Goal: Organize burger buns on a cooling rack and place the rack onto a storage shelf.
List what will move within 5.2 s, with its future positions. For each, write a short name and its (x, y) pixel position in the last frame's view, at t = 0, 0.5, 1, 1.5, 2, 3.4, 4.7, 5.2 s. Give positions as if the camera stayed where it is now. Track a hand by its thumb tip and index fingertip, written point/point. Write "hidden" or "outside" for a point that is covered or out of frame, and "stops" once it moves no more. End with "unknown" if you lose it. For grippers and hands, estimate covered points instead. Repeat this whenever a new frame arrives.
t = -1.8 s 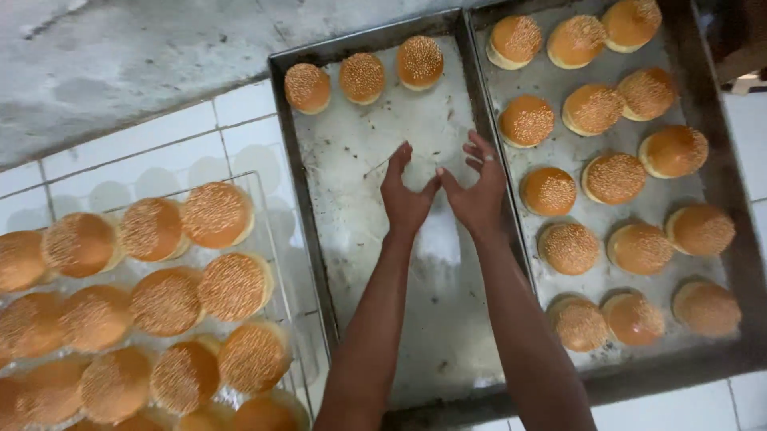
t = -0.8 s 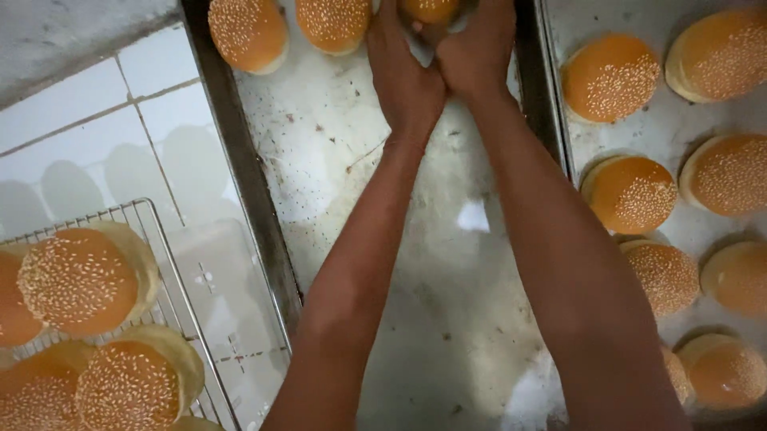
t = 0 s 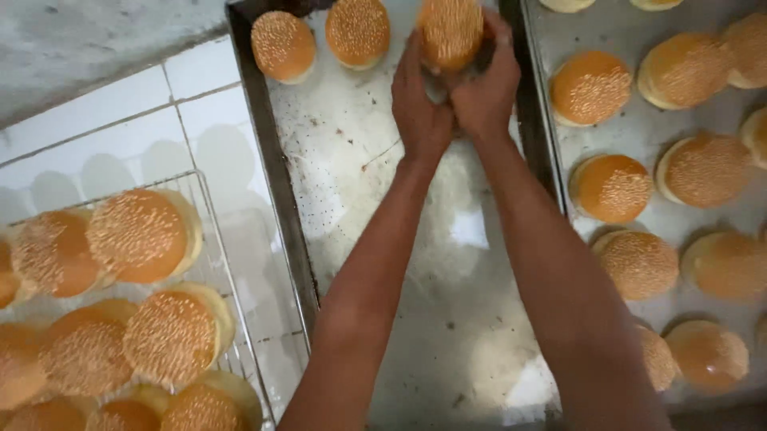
sesame burger bun: (451, 31) (475, 203) outside hidden hidden outside outside outside
left hand: (452, 79)/(416, 31) (476, 235)/(431, 194) outside/(458, 394) outside unknown
right hand: (440, 57)/(477, 9) (454, 234)/(515, 184) outside/(601, 395) unknown

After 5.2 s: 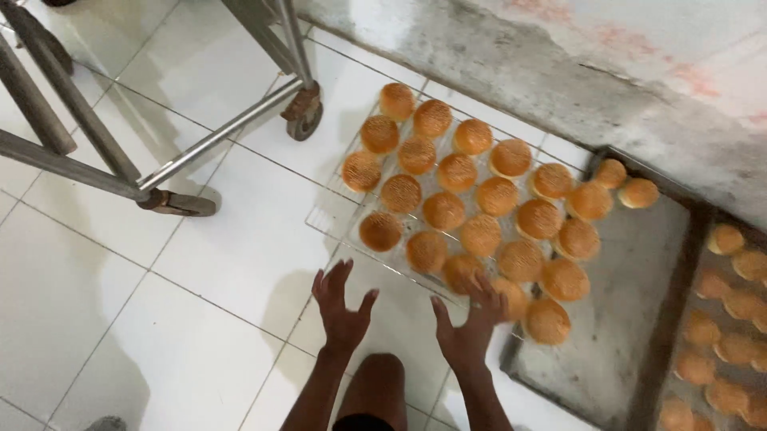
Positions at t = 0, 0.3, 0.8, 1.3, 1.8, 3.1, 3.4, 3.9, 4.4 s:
sesame burger bun: (638, 193) (638, 193) (638, 193) (638, 193) (638, 193) (638, 193) (632, 201) (635, 201) (629, 233)
left hand: (376, 292)/(347, 264) (407, 373)/(396, 345) (479, 417)/(469, 377) outside/(588, 402) (628, 357)/(628, 318) (623, 221)/(618, 196) (620, 220)/(618, 195) (624, 221)/(622, 195) (614, 252)/(615, 225)
right hand: (434, 300)/(463, 279) (511, 371)/(517, 362) outside outside (646, 385)/(677, 382) (621, 220)/(657, 210) (612, 212)/(654, 202) (617, 212)/(654, 203) (615, 240)/(647, 234)

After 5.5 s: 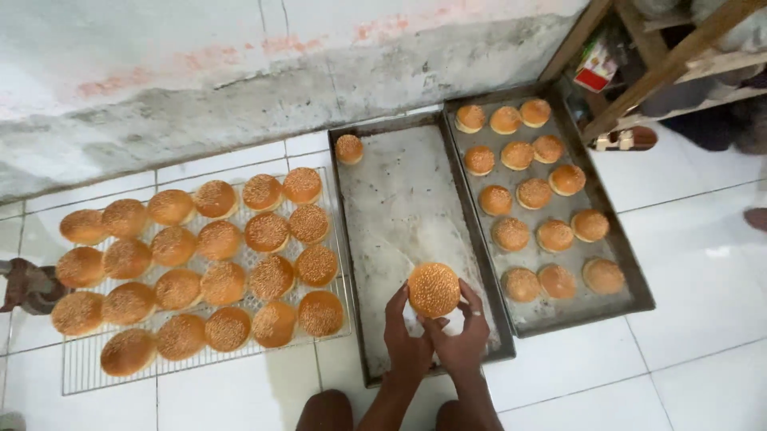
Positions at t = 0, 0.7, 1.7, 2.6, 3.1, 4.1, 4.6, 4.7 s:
sesame burger bun: (433, 290) (309, 391) (35, 406) (59, 351) stops
left hand: (442, 319)/(406, 289) (333, 419)/(270, 393) (68, 423)/outside (91, 364)/(28, 369) (90, 369)/(27, 370) outside outside outside
right hand: (422, 318)/(461, 283) outside/(335, 376) outside/(59, 378) (66, 371)/(74, 332) (61, 378)/(73, 340) (361, 344)/(352, 337) (369, 276)/(367, 279) (369, 268)/(367, 271)

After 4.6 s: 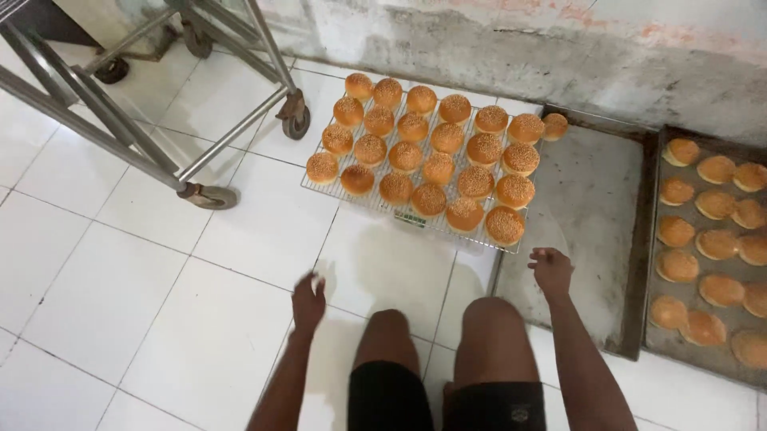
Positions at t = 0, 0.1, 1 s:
wire cooling rack with buns: (422, 162) (422, 162) (432, 181)
left hand: (322, 280)/(315, 273) (312, 250)/(308, 246) (302, 157)/(313, 161)
right hand: (539, 249)/(532, 251) (539, 243)/(533, 245) (545, 228)/(538, 222)

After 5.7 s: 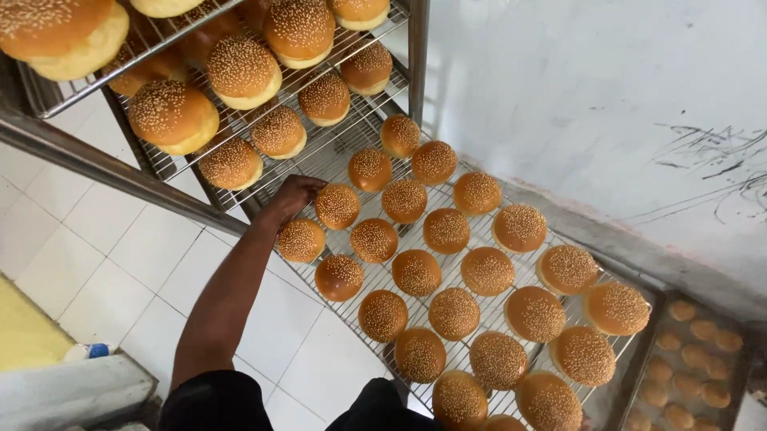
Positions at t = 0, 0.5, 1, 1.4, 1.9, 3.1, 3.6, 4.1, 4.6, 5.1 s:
sesame burger bun: (337, 206) (339, 191) (328, 195) (329, 173) (319, 180) (294, 171) (303, 166) (299, 175) (275, 169) (289, 167)
sesame burger bun: (300, 241) (301, 225) (293, 225) (292, 204) (284, 207) (251, 198) (257, 191) (253, 203) (230, 199) (246, 196)
wire cooling rack with buns: (455, 287) (455, 278) (437, 279) (434, 266) (417, 270) (398, 262) (407, 260) (401, 262) (386, 258) (386, 254)
left hand: (316, 194)/(327, 184) (318, 178)/(330, 172) (316, 174)/(326, 173) (320, 187)/(326, 182) (306, 171)/(304, 161) (328, 419)/(382, 405) outside/(386, 411) outside/(390, 420) outside/(372, 412) outside/(370, 405)

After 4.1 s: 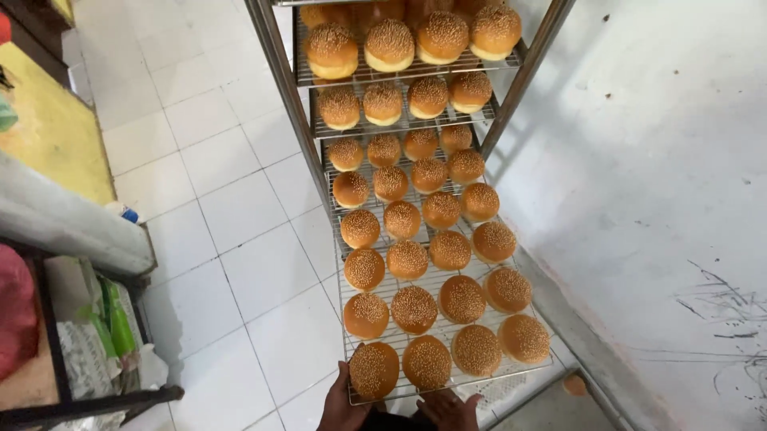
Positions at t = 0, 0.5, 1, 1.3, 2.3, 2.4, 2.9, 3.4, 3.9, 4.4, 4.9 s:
sesame burger bun: (383, 150) (372, 137) (380, 142) (379, 139) hidden hidden hidden hidden hidden hidden hidden
sesame burger bun: (345, 154) (335, 143) (344, 147) (345, 144) hidden hidden hidden hidden hidden hidden hidden
wire cooling rack with buns: (425, 245) (417, 234) (417, 233) (414, 226) (406, 205) (407, 200) (394, 189) (390, 177) (390, 154) (390, 132) (387, 125)
left hand: (341, 362)/(365, 349) (332, 349)/(355, 335) (325, 338)/(357, 328) (319, 326)/(352, 318) (302, 280)/(334, 273) (304, 272)/(336, 265) (294, 238)/(323, 237) (292, 217)/(315, 217) (299, 188)/(312, 182) (303, 154)/(314, 148) (296, 141)/(312, 135)
right hand: (482, 391)/(434, 381) (570, 355)/(531, 343) (561, 335)/(529, 337) (552, 318)/(519, 326) (533, 287)/(503, 289) (532, 283)/(504, 286) (506, 258)/(482, 258) (482, 229)/(473, 227) (476, 192)/(470, 188) (470, 160)/(466, 155) (461, 138)/(457, 133)

